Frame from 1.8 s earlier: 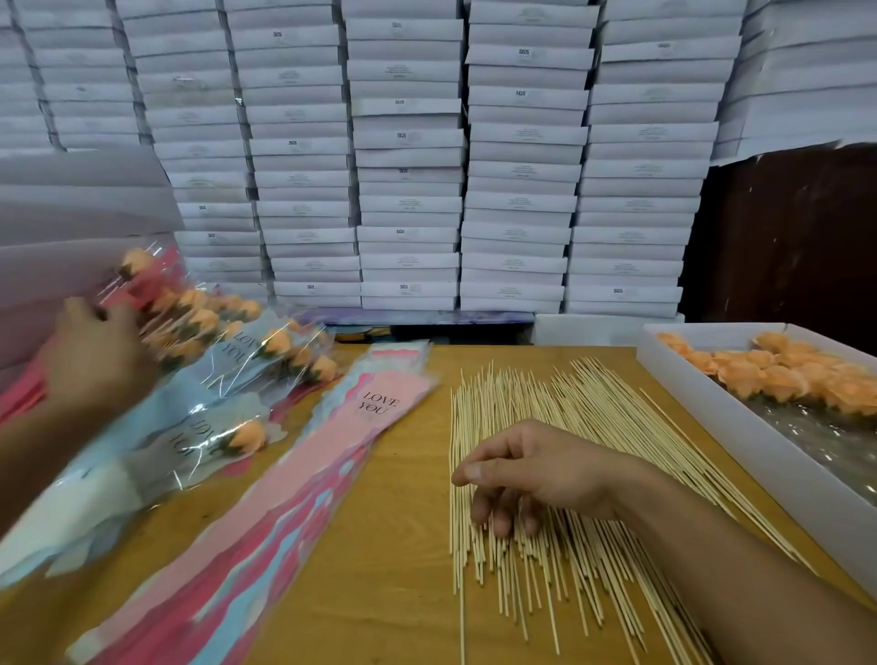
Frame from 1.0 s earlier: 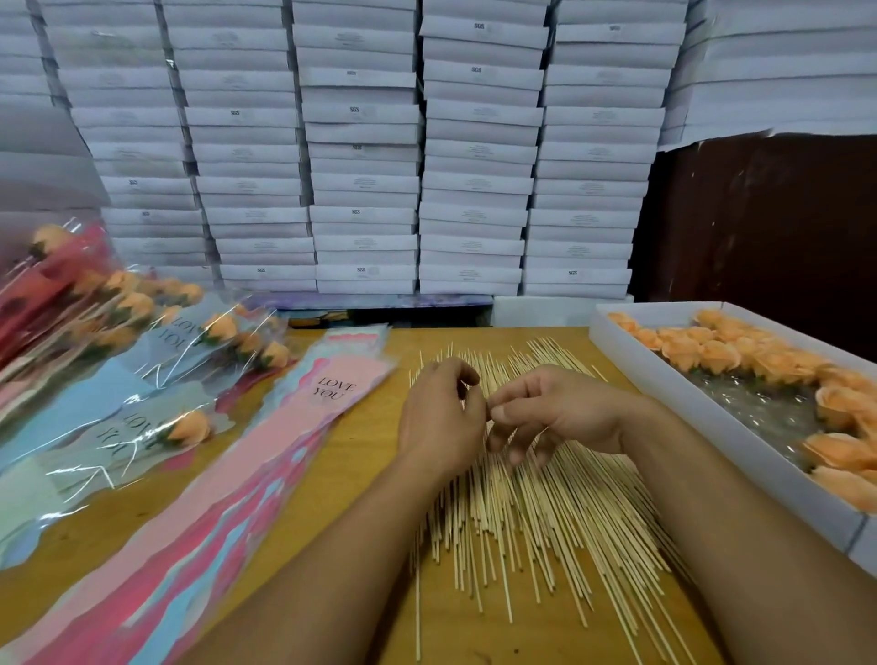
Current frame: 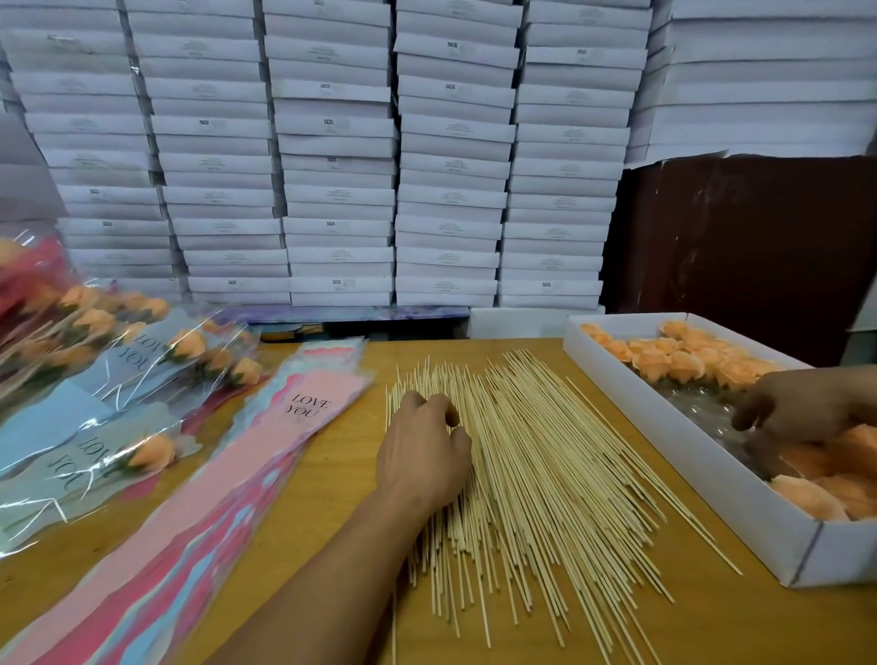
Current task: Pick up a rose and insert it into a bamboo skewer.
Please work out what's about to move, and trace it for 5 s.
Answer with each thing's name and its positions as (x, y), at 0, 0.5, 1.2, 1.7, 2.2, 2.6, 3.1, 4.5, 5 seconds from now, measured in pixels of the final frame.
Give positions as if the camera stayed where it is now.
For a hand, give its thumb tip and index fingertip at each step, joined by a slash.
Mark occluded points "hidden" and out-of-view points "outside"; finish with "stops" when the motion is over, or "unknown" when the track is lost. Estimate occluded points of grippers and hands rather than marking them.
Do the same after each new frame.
orange rose head: hidden hidden (778, 411) (531, 395) (442, 377) (435, 375) (422, 370) (406, 343) (412, 342)

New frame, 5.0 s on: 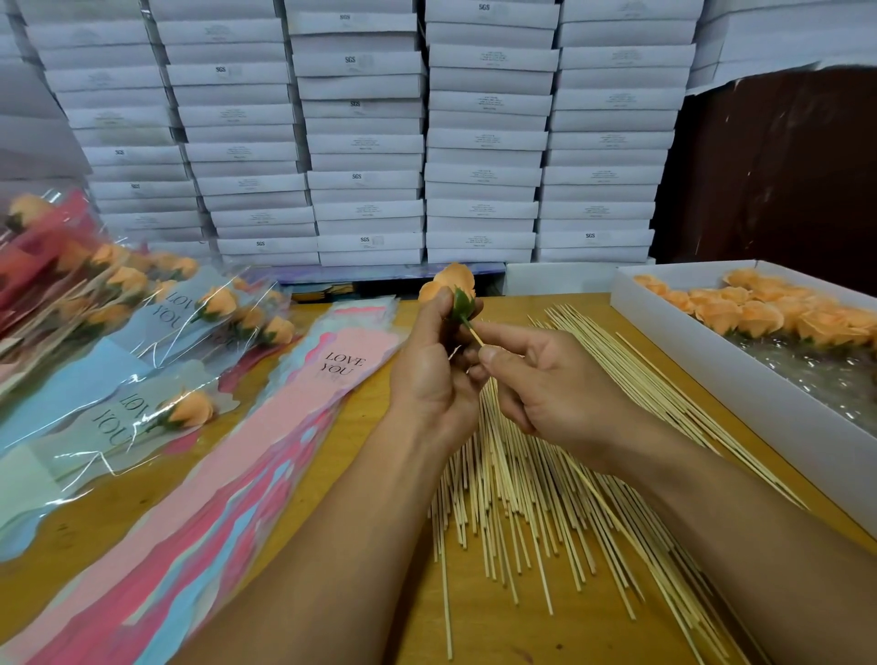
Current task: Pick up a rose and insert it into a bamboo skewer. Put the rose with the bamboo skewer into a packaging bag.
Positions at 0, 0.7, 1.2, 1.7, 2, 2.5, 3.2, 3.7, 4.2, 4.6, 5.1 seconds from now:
orange rose head: (452, 289) (489, 289) (486, 302) (487, 306) (485, 309) (477, 327) (533, 301) (517, 294) (517, 312) stops
pink LOVE YOU packaging bag: (219, 466) (219, 466) (339, 350) (346, 347) (352, 351) (255, 462) (408, 610) (461, 550) (496, 565) (495, 567) (501, 572)
left hand: (456, 297)/(481, 308) (436, 327)/(434, 341) (367, 365)/(348, 380) (337, 357)/(325, 363) (353, 374)/(333, 366) (356, 361)/(331, 363) (506, 396)/(507, 370) (468, 339)/(436, 331) (464, 384)/(463, 348) (455, 389)/(452, 349) (461, 376)/(462, 374)
right hand: (478, 345)/(450, 319) (516, 337)/(491, 349) (512, 347)/(488, 358) (512, 348)/(488, 363) (514, 349)/(488, 365) (509, 361)/(489, 383) (499, 371)/(526, 359) (491, 379)/(514, 366) (482, 401)/(520, 372) stops

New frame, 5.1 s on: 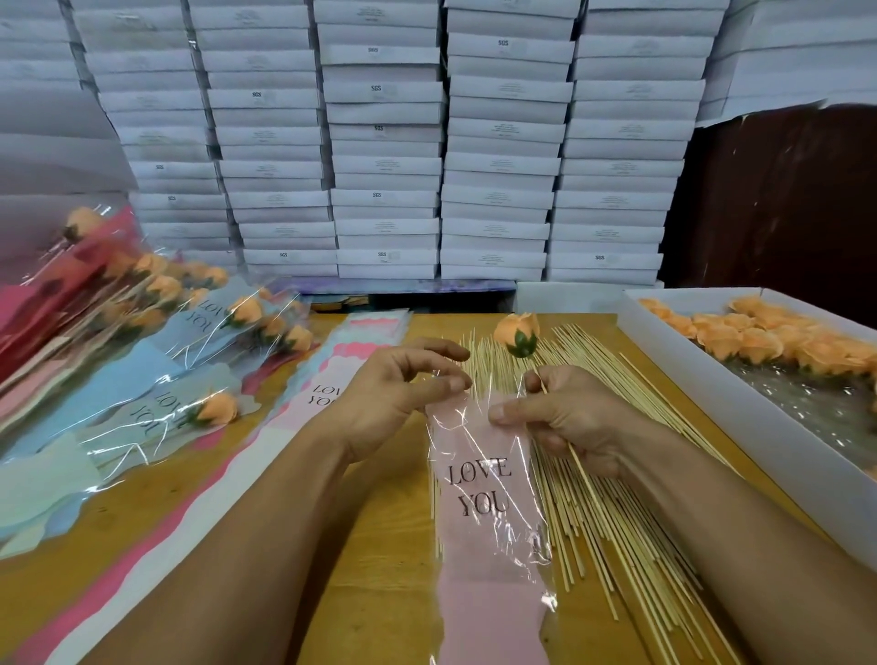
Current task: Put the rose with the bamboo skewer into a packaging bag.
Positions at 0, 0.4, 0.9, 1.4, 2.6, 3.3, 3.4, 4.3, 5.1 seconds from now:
orange rose head: (518, 333) (525, 329) (571, 235) (552, 253) (518, 331) (496, 377) (494, 380) (503, 397) (501, 436)
bamboo skewer: (588, 487) (597, 480) (544, 365) (506, 385) (435, 497) (471, 505) (479, 508) (545, 517) (474, 536)
pink LOVE YOU packaging bag: (489, 548) (452, 545) (418, 575) (431, 567) (437, 557) (458, 561) (471, 561) (535, 545) (442, 557)
left hand: (468, 388)/(469, 386) (455, 377)/(459, 383) (486, 441)/(483, 442) (477, 424)/(487, 429) (480, 398)/(487, 399) (474, 380)/(480, 383) (474, 377)/(476, 380) (454, 388)/(469, 369) (477, 385)/(480, 364)
right hand: (487, 418)/(518, 391) (510, 346)/(516, 386) (567, 274)/(553, 276) (538, 300)/(520, 300) (530, 319)/(513, 318) (488, 343)/(484, 360) (478, 345)/(482, 367) (483, 371)/(488, 374) (491, 358)/(518, 397)

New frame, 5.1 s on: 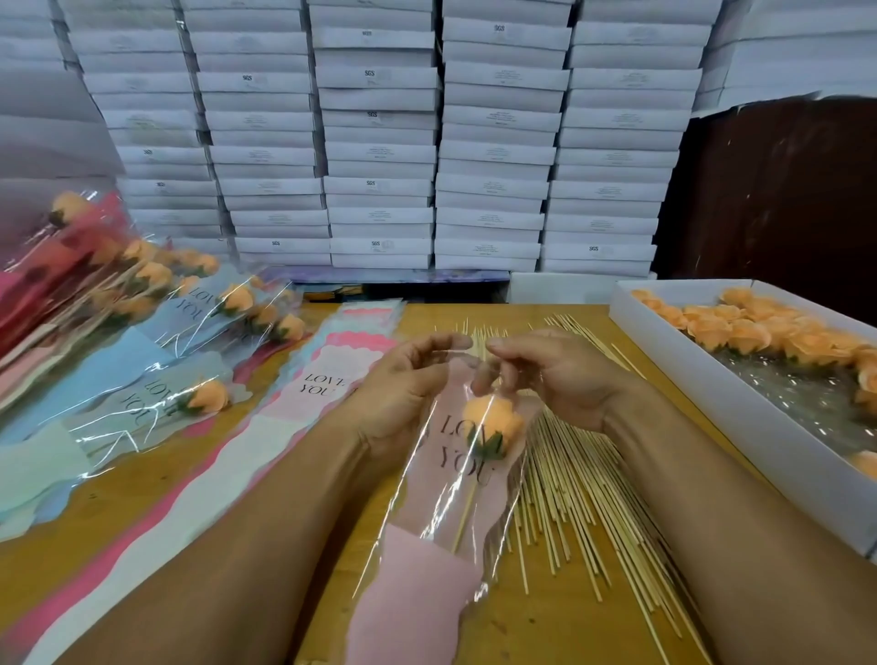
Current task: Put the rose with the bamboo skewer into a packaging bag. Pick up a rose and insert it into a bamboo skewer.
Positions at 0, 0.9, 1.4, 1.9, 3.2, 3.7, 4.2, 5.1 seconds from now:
orange rose head: (491, 424) (444, 308) (345, 283) (404, 233) hidden hidden (75, 227) (75, 227)
bamboo skewer: (463, 521) (435, 347) hidden hidden hidden hidden hidden hidden
pink LOVE YOU packaging bag: (432, 542) (400, 474) (415, 446) (410, 415) hidden hidden outside hidden
rose wrapped in red bag: (34, 274) (34, 274) (34, 274) (34, 274) (34, 274) (34, 274) (28, 288) (19, 310)
left hand: (468, 374)/(471, 353) (442, 372)/(444, 370) (382, 319)/(371, 319) (421, 407)/(423, 416) unknown
right hand: (482, 347)/(508, 385) (530, 295)/(505, 341) (433, 497)/(446, 512) (396, 455)/(409, 483) unknown

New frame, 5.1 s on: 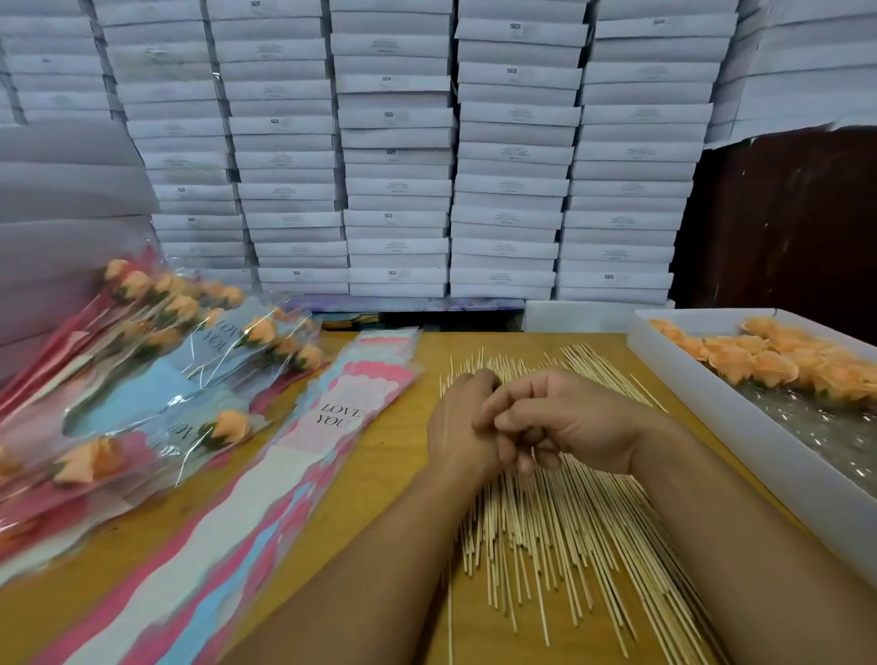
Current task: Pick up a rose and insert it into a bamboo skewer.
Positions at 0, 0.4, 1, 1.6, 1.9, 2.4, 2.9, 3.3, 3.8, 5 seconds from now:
orange rose head: hidden hidden hidden hidden (873, 295) (542, 373) (503, 381) (491, 380) (490, 380) (448, 353)
left hand: (506, 405)/(501, 403) (505, 396)/(503, 396) (507, 399)/(507, 400) (505, 399)/(505, 401) (505, 388)/(497, 379) (547, 414)/(537, 353) (517, 376)/(492, 366) (497, 367)/(479, 363) (497, 366)/(480, 361) (443, 341)/(460, 350)
right hand: (498, 424)/(479, 433) (703, 342)/(704, 349) outside outside (846, 286)/(857, 282) (530, 363)/(536, 369) (523, 421)/(553, 430) (541, 423)/(562, 427) (540, 427)/(557, 425) (501, 391)/(479, 352)

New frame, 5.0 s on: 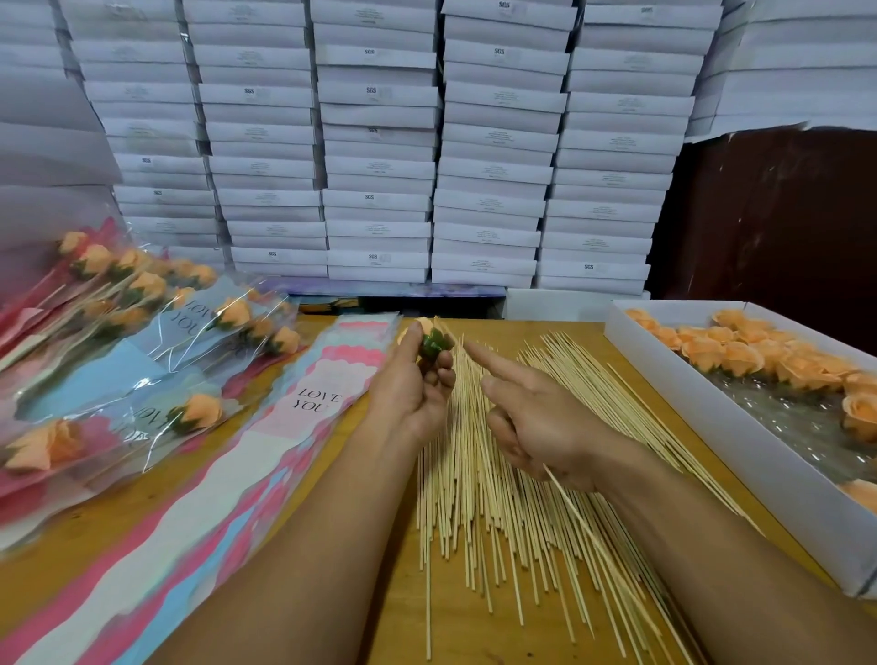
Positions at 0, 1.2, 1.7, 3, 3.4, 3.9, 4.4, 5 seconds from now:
orange rose head: (430, 339) (392, 290) (392, 291) (399, 291) (416, 300) (430, 305) (442, 297) (442, 296)
left hand: (425, 326)/(442, 335) (383, 277)/(410, 283) (383, 278)/(413, 284) (401, 283)/(414, 281) (422, 290)/(429, 292) (432, 291)/(442, 295) (438, 283)/(451, 290) (444, 287)/(458, 291)
right hand: (483, 377)/(462, 338) (478, 398)/(425, 327) (476, 399)/(422, 334) (477, 399)/(430, 329) (467, 374)/(438, 330) (488, 377)/(452, 339) (470, 363)/(445, 316) (473, 360)/(453, 315)

